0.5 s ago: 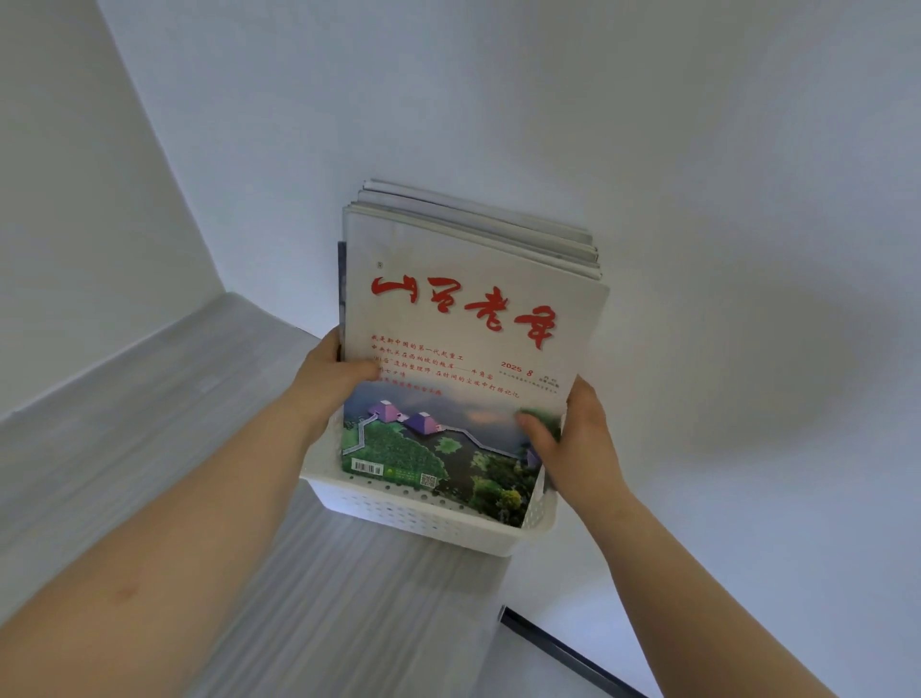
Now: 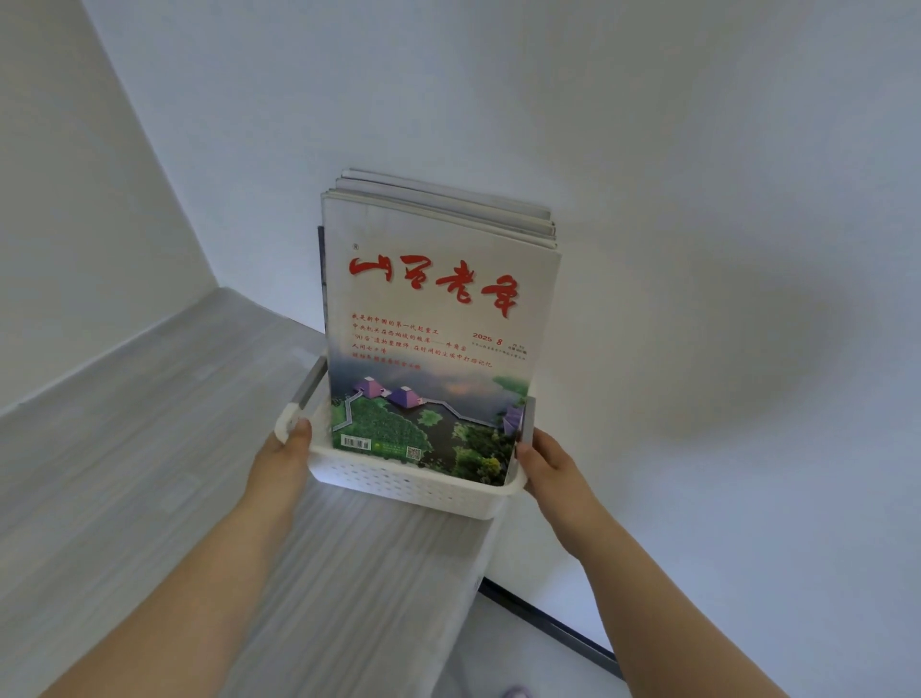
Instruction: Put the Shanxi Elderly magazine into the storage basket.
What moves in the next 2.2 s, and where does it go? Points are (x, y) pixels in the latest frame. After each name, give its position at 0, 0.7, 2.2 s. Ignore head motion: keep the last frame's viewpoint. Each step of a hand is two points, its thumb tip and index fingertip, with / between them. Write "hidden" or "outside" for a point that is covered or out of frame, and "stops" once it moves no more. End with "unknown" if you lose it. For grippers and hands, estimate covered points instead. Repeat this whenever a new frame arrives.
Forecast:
left hand: (302, 421)/(303, 418) (309, 383)/(312, 387) (363, 421)/(317, 394)
right hand: (515, 440)/(500, 421) (512, 454)/(508, 444) (482, 507)/(491, 459)

